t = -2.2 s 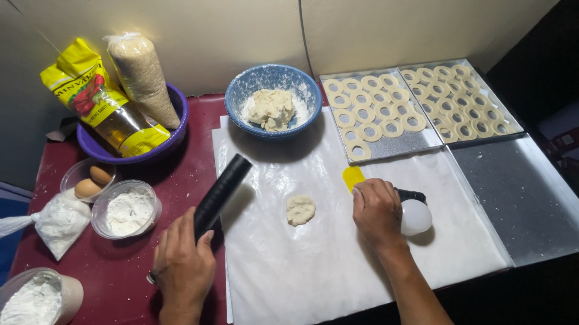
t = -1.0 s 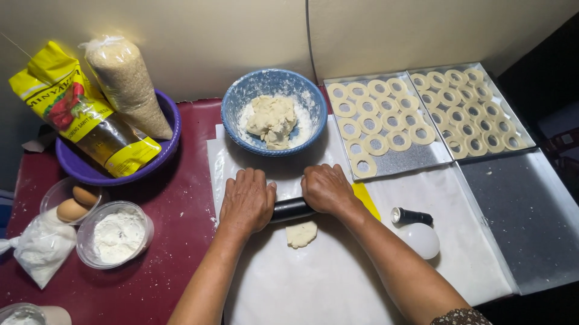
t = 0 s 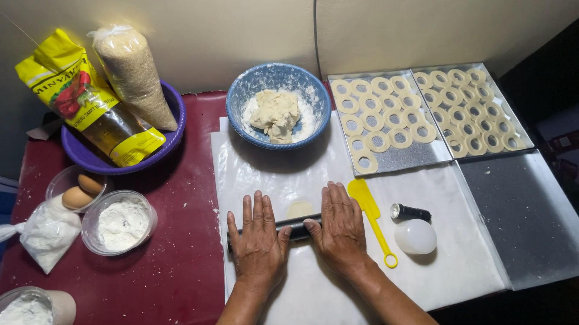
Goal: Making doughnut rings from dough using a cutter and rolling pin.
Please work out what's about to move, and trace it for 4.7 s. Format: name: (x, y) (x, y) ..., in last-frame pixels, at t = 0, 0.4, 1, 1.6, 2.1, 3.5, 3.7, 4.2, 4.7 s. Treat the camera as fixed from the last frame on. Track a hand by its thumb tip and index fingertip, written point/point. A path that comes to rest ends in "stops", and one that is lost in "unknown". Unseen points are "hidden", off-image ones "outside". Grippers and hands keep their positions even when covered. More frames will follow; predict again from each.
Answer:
black rolling pin: (289, 229) (290, 243) (291, 253) (288, 233) (292, 244) (296, 216) (290, 225) (284, 253) (283, 227)
small piece of dough: (300, 214) (301, 220) (301, 225) (308, 234) (301, 219) (298, 234) (296, 236) (299, 222) (306, 234)
left hand: (289, 228)/(264, 199) (291, 254)/(268, 222) (282, 270)/(267, 245) (290, 252)/(266, 237) (301, 259)/(277, 241) (290, 186)/(278, 184) (280, 204)/(263, 182) (278, 269)/(265, 238) (282, 247)/(261, 234)
right hand: (308, 222)/(327, 189) (314, 250)/(335, 213) (321, 231)/(335, 237) (286, 167)/(301, 178) (315, 208)/(323, 193) (311, 204)/(318, 211) (308, 214)/(315, 219) (320, 242)/(328, 243) (279, 181)/(298, 187)

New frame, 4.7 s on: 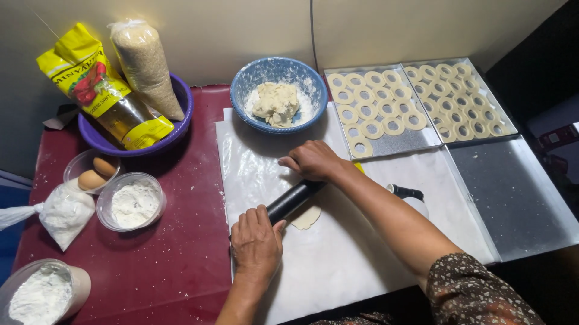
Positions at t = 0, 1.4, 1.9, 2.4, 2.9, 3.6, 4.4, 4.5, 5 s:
black rolling pin: (284, 205) (285, 220) (272, 202) (275, 197) (275, 206) (276, 221) (279, 175) (281, 176) (289, 205)
small piece of dough: (306, 213) (302, 202) (301, 213) (296, 217) (300, 202) (300, 201) (306, 204) (306, 204) (312, 210)
left hand: (283, 223)/(264, 210) (293, 232)/(277, 198) (284, 211)/(258, 204) (284, 198)/(263, 192) (285, 201)/(272, 191) (295, 231)/(275, 209) (273, 141)/(264, 147) (271, 142)/(262, 147) (310, 203)/(289, 192)
right hand: (280, 162)/(298, 169) (296, 263)/(314, 225) (277, 163)/(295, 172) (294, 186)/(310, 158) (255, 262)/(279, 221) (309, 235)/(308, 204) (297, 140)/(312, 144) (298, 138)/(312, 144) (313, 175)/(315, 156)

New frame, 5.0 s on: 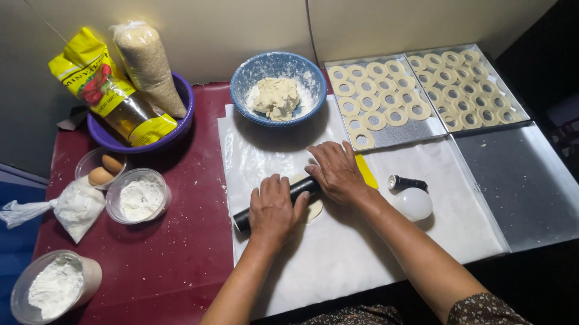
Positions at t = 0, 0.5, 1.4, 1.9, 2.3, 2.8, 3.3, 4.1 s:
black rolling pin: (286, 199) (241, 203) (197, 202) stops
small piece of dough: (309, 203) (296, 203) stops
translucent white round cutter cup: (413, 204) (374, 201) (298, 194) (300, 193) (301, 193) (298, 195) stops
left hand: (306, 195)/(285, 185) (248, 218)/(235, 193) (224, 209)/(200, 184) stops
right hand: (309, 168)/(311, 149) (385, 204)/(390, 189) (296, 213)/(294, 177) (302, 199)/(300, 171) (312, 187)/(303, 166) (312, 206)/(286, 184) (301, 211)/(296, 180) (292, 206)/(305, 183)

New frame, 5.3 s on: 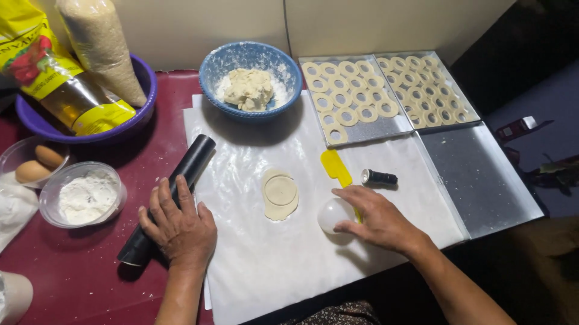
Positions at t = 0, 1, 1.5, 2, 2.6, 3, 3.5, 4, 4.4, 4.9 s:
small black flashlight-shaped cutter: (379, 178) (292, 174) (279, 184) (275, 186) (277, 186) (276, 185) (276, 187) (276, 185) (272, 188) (273, 189)
right hand: (336, 228)/(331, 191) (301, 180)/(290, 165) (285, 189)/(276, 177) (283, 190)/(273, 178) (284, 188)/(274, 176) (285, 190)/(274, 171) (285, 186)/(286, 181) (276, 187)/(289, 178) (279, 186)/(280, 185) (292, 184)/(277, 188)

